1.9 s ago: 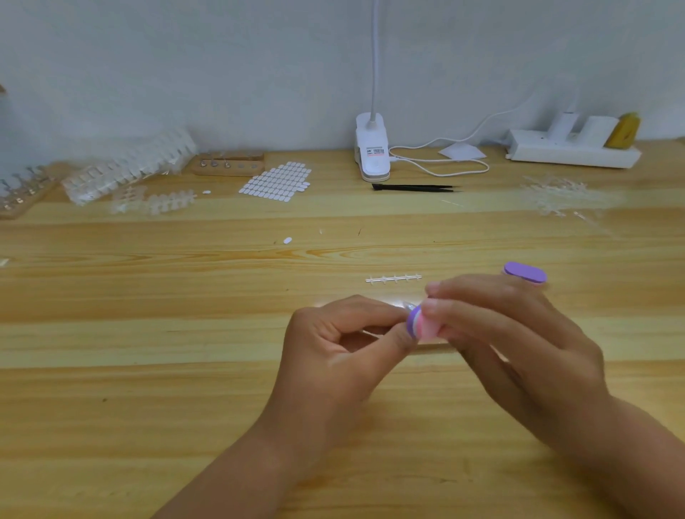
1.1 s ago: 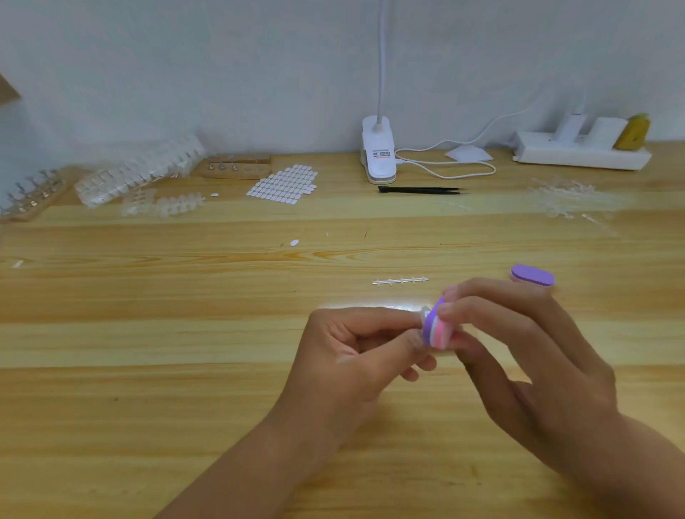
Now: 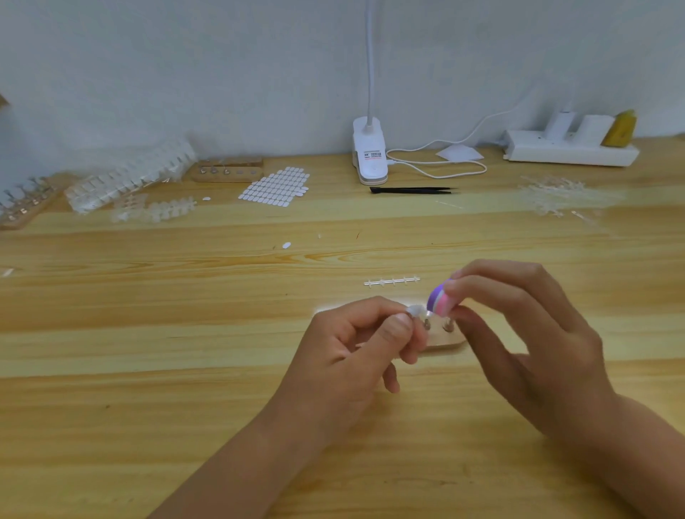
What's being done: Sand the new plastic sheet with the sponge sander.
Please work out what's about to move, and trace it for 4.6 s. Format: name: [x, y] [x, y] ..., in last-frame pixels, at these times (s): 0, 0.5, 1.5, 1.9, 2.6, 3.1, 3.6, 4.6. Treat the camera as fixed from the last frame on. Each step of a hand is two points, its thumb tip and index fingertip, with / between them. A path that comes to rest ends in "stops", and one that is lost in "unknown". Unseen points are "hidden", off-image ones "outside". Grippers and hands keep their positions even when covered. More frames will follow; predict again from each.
pink and purple sponge sander: [441, 299] [432, 315] [436, 314] [421, 338] [446, 292] [429, 323] [423, 339] [449, 296]
metal nail tip holder: [413, 315] [406, 317] [407, 320] [403, 323] [398, 311] [406, 322] stops
left hand: [407, 320]/[426, 346] [402, 320]/[413, 354] [409, 323]/[412, 355] [407, 327]/[409, 356] [401, 317]/[401, 349] [408, 326]/[416, 360] [411, 331]/[418, 371] [404, 318]/[406, 359]
right hand: [457, 298]/[448, 284] [452, 308]/[439, 292] [453, 304]/[438, 285] [446, 320]/[427, 306] [466, 290]/[445, 273] [451, 312]/[430, 302] [441, 324]/[426, 310] [462, 294]/[451, 279]

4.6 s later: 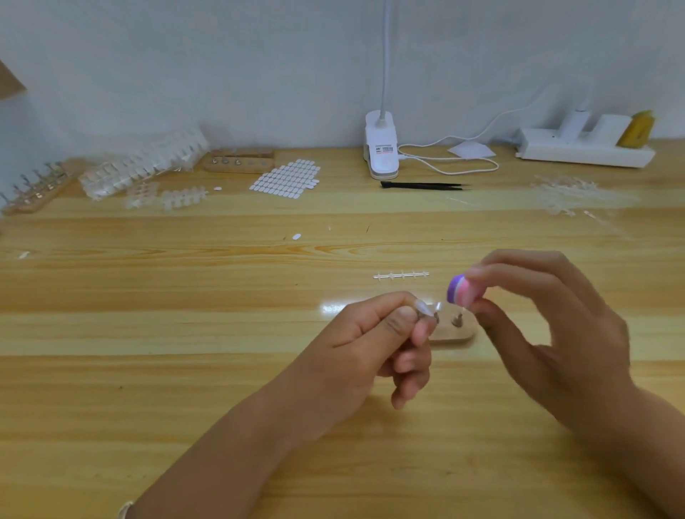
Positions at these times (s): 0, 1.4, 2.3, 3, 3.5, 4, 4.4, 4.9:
pink and purple sponge sander: [462, 290] [420, 329] [437, 299] [424, 330] [440, 312] [454, 291] [431, 314] [433, 327]
left hand: [416, 310]/[418, 350] [423, 320]/[433, 312] [414, 321]/[429, 312] [422, 319]/[434, 312] [419, 320]/[432, 313] [421, 319]/[432, 314] [427, 322]/[438, 315] [422, 318]/[432, 320]
right hand: [475, 288]/[465, 273] [455, 311]/[432, 288] [462, 297]/[444, 276] [459, 315]/[438, 297] [465, 304]/[440, 290] [480, 288]/[463, 269] [461, 303]/[438, 285] [462, 309]/[439, 295]

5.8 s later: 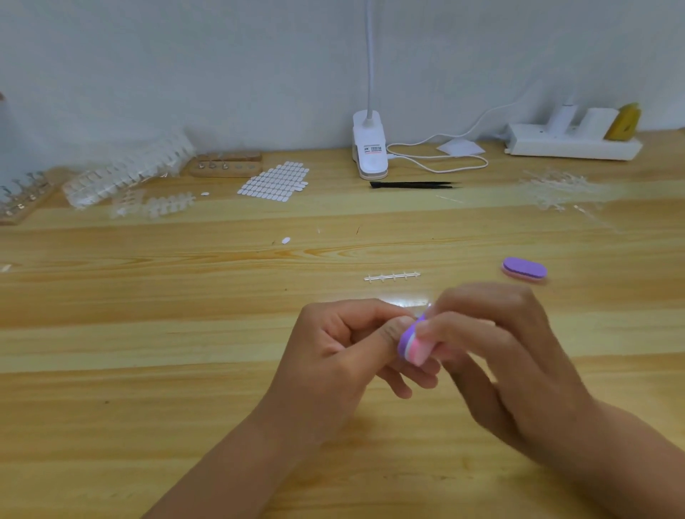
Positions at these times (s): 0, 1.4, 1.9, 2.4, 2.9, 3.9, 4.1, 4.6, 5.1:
pink and purple sponge sander: [415, 340] [437, 311] [450, 282] [476, 286] [461, 314] [435, 310] [430, 313] [435, 312] [443, 307]
metal nail tip holder: [426, 319] [426, 319] [426, 319] [426, 319] [427, 323] [420, 332] [423, 337] [423, 334] [422, 329]
left hand: [409, 317]/[430, 334] [407, 309]/[419, 347] [413, 317]/[421, 317] [415, 325]/[414, 313] [413, 315]/[416, 304] [448, 353]/[428, 304] [451, 357]/[432, 306] [452, 355]/[438, 309] [454, 353]/[438, 311]
right hand: [444, 318]/[424, 306] [459, 303]/[439, 290] [463, 284]/[448, 267] [481, 295]/[463, 274] [428, 314]/[437, 312] [444, 308]/[434, 279] [444, 310]/[440, 282] [447, 307]/[440, 290] [453, 302]/[448, 287]

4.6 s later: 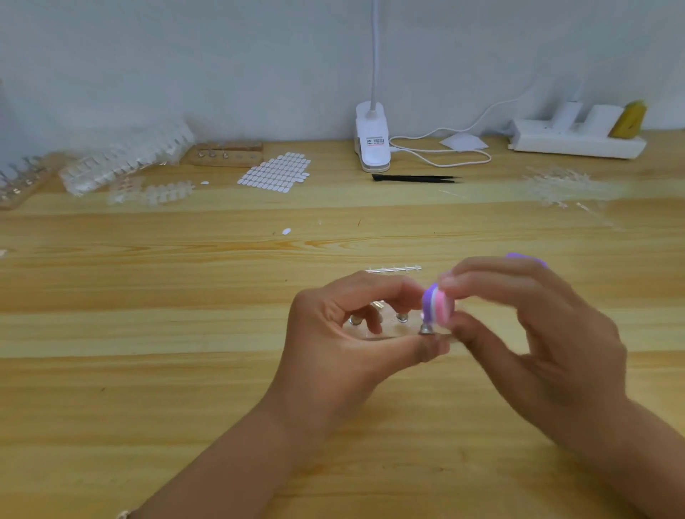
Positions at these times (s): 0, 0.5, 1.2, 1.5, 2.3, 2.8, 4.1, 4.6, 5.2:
pink and purple sponge sander: [438, 304] [447, 299] [449, 289] [425, 318] [435, 294] [436, 293] [427, 303] [447, 291] [433, 289]
left hand: [455, 346]/[442, 301] [456, 345]/[442, 303] [441, 344]/[429, 299] [445, 343]/[439, 300] [440, 344]/[430, 297] [442, 345]/[432, 298] [441, 341]/[433, 300] [444, 346]/[438, 298] [442, 340]/[433, 294]
right hand: [451, 299]/[444, 281] [457, 294]/[453, 279] [456, 289]/[451, 273] [450, 301]/[438, 288] [457, 292]/[438, 283] [456, 288]/[439, 277] [451, 294]/[430, 281] [446, 298]/[456, 274] [447, 299]/[451, 280]

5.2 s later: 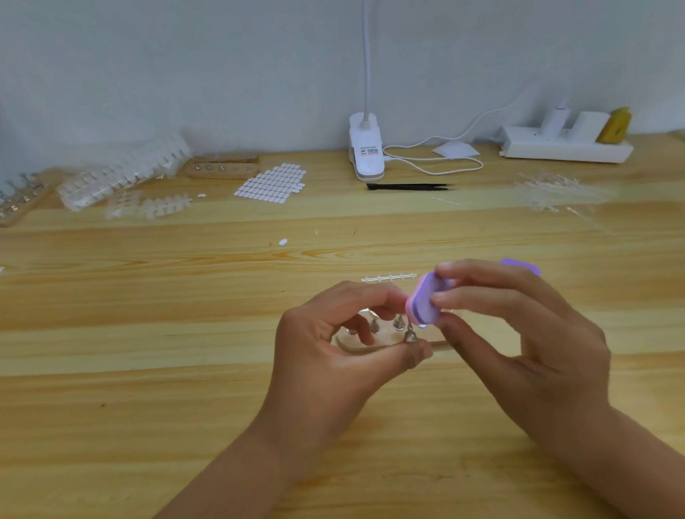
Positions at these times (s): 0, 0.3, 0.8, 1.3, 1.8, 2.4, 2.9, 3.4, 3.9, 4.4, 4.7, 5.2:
pink and purple sponge sander: [426, 299] [428, 313] [431, 310] [431, 306] [442, 294] [441, 294] [437, 302] [435, 307] [411, 335] [419, 329] [421, 328] [426, 324]
metal nail tip holder: [410, 333] [414, 331] [415, 335] [413, 335] [390, 299] [400, 319] [403, 310] [405, 312] [410, 309] hidden hidden hidden
clear plastic nail tip: [415, 309] [414, 309] [415, 311] [414, 311] [399, 286] [406, 318] [406, 306] [408, 309] [411, 306] hidden hidden hidden
left hand: [436, 349]/[426, 303] [439, 353]/[425, 307] [444, 359]/[428, 307] [442, 360]/[426, 315] [405, 316]/[404, 279] [394, 324]/[409, 324] [410, 321]/[413, 324] [412, 325]/[417, 325] [419, 324]/[420, 330] [417, 324]/[421, 332] [417, 323]/[415, 337] [415, 328]/[420, 341]
right hand: [441, 308]/[443, 289] [430, 324]/[435, 286] [438, 314]/[442, 289] [441, 307]/[439, 283] [445, 299]/[442, 269] [445, 302]/[440, 273] [450, 299]/[440, 283] [450, 303]/[431, 293] [439, 322]/[419, 310] [440, 313]/[429, 297] stops

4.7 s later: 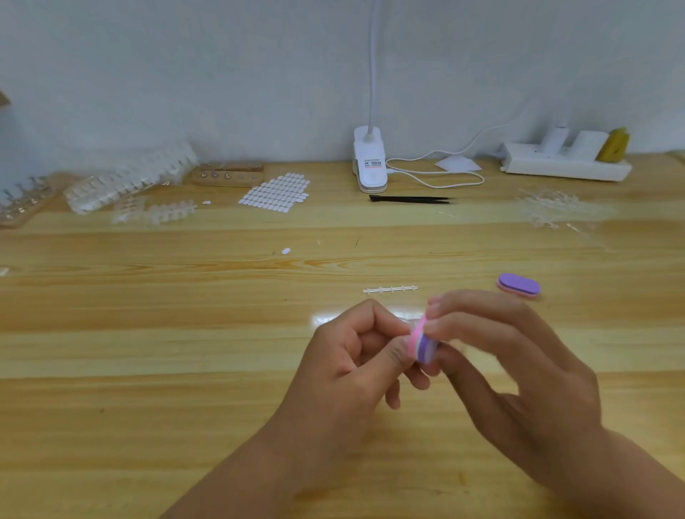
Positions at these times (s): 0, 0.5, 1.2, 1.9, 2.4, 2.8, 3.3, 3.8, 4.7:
pink and purple sponge sander: [423, 341] [428, 337] [436, 322] [419, 345] [426, 340] [428, 342] [469, 252] [386, 251] [464, 332]
metal nail tip holder: hidden hidden [411, 332] [411, 325] [409, 326] [411, 325] [330, 279] [348, 283] [399, 315]
clear plastic nail tip: hidden hidden [415, 328] [413, 322] [413, 322] [394, 298] [372, 268] [385, 282] [409, 310]
left hand: [419, 336]/[416, 350] [417, 342]/[421, 355] [408, 338]/[417, 357] [406, 330]/[425, 351] [405, 327]/[425, 351] [404, 327]/[425, 347] [333, 282]/[350, 293] [346, 288]/[361, 289] [390, 314]/[405, 330]
right hand: [441, 329]/[433, 313] [442, 330]/[431, 316] [451, 319]/[440, 307] [442, 333]/[421, 324] [448, 324]/[432, 311] [450, 331]/[438, 310] [442, 256]/[435, 262] [374, 257]/[376, 261] [425, 290]/[429, 300]

